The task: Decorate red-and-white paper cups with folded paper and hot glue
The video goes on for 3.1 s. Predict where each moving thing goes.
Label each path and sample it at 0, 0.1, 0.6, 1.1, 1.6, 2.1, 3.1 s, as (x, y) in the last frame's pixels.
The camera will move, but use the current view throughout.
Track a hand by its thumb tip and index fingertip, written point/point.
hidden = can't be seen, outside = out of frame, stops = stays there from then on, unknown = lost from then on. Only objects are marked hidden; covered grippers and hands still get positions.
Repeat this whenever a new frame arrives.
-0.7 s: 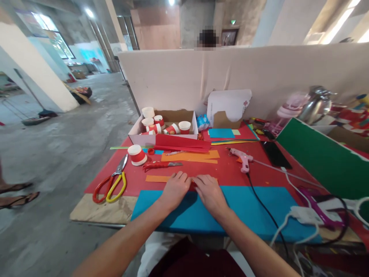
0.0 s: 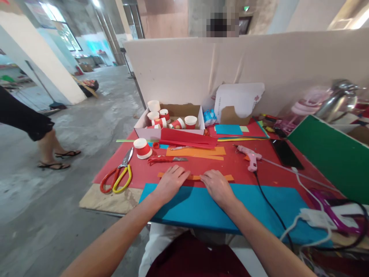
orange paper strip: (195, 177) (195, 177) (195, 177) (197, 177) (197, 177) (197, 174) (204, 178)
left hand: (185, 179)/(188, 176) (186, 180)/(188, 179) (187, 175)/(187, 178) (189, 173)/(187, 175) (188, 173)/(186, 175) (197, 176)/(201, 180) (200, 178)/(206, 182)
right hand: (202, 179)/(200, 179) (202, 179)/(199, 178) (201, 179)/(202, 182) (203, 176)/(204, 178) (203, 176)/(205, 177) (206, 176)/(204, 177) (227, 180)/(227, 184)

